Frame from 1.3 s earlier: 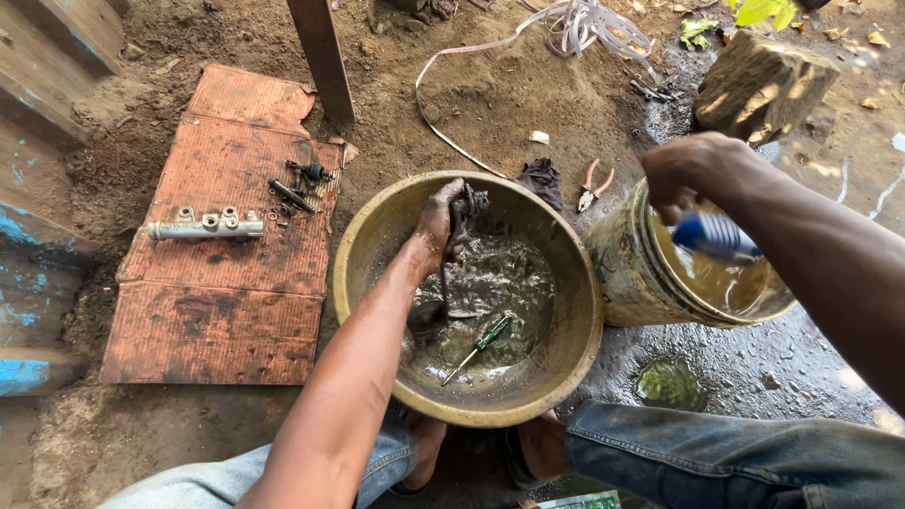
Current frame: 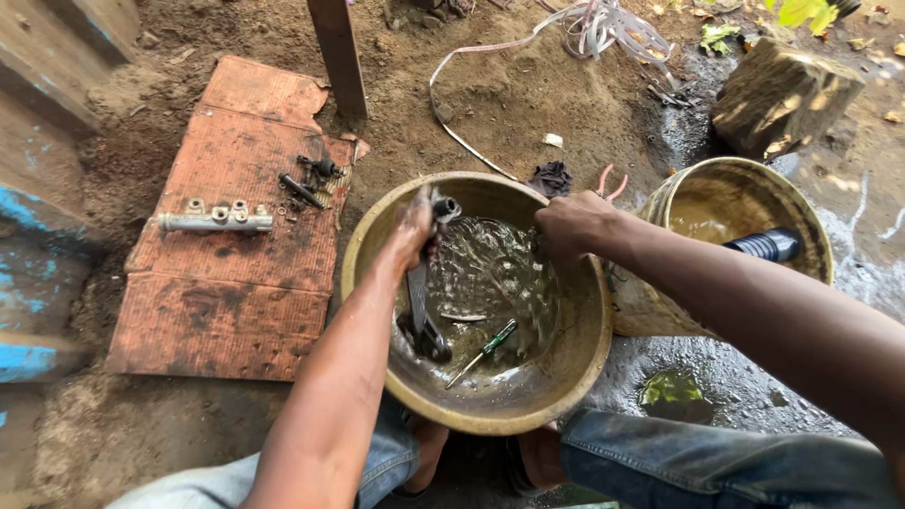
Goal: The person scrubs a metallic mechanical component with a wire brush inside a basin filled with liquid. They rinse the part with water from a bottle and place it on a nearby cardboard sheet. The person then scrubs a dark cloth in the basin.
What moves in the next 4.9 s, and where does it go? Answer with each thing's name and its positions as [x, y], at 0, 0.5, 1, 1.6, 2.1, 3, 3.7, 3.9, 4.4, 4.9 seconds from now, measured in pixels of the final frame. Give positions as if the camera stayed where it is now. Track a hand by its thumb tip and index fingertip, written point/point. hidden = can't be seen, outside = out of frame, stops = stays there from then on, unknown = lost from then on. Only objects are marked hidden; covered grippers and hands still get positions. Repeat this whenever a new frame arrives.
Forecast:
dark metal lever part: [420, 290] [425, 305] [428, 315] [443, 320] [443, 309] [440, 320] [449, 325] [440, 324] [448, 326] [449, 326]
dark cloth: [550, 178] [550, 178] [550, 178] [544, 167] [547, 157] [459, 287] [455, 272] [451, 272] [455, 274] [457, 277]
left hand: [421, 190]/[435, 231] [406, 214]/[408, 255] [423, 272]/[415, 266] [440, 274]/[435, 269] [446, 247]/[428, 251] [428, 259]/[430, 277] [429, 256]/[446, 271] [410, 248]/[440, 269] [422, 254]/[461, 281] [430, 255]/[457, 273]
right hand: [542, 254]/[561, 242] [503, 264]/[517, 268] [511, 267]/[520, 264] [534, 178]/[551, 168] [557, 141]/[559, 152] [459, 300]/[461, 280] [456, 282]/[453, 271] [451, 278]/[448, 268] [457, 282]/[460, 260] [461, 289]/[463, 268]

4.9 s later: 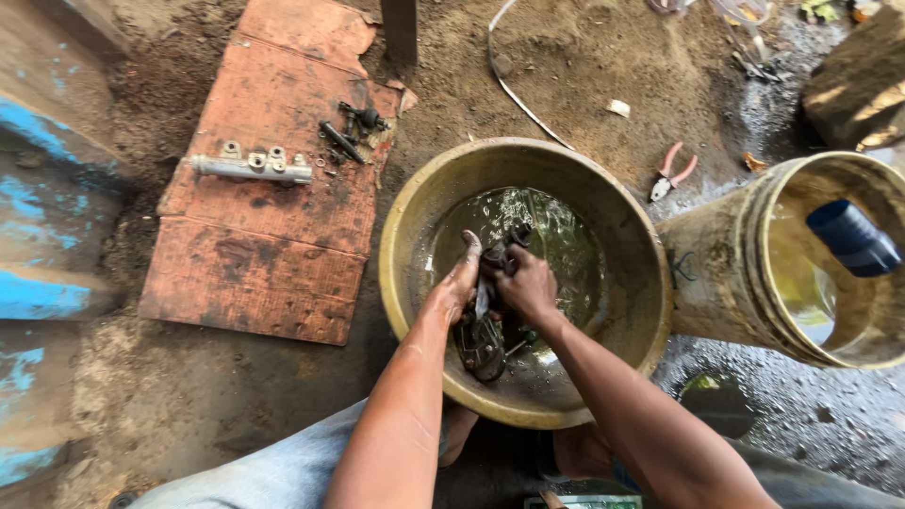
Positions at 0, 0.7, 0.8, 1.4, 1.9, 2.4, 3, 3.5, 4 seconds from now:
dark metal lever part: [484, 314] [484, 304] [491, 302] [496, 316] [492, 318] [498, 318] [493, 315] [502, 314] [505, 312]
dark cloth: [496, 262] [544, 245] [578, 253] [510, 271] [500, 290] [507, 272] [511, 278] [554, 285] [569, 272]
left hand: [471, 237]/[496, 257] [474, 229]/[481, 246] [478, 230]/[499, 258] [481, 241]/[495, 257] [475, 238]/[483, 255] [479, 234]/[512, 266] [498, 246]/[516, 280] [512, 276]/[522, 287] [512, 307]/[507, 282]
right hand: [500, 275]/[504, 252] [563, 238]/[564, 216] [590, 260]/[587, 243] [508, 273]/[506, 253] [504, 290]/[494, 286] [499, 285]/[498, 279] [511, 293]/[509, 274] [562, 288]/[544, 285] [573, 270]/[569, 260]

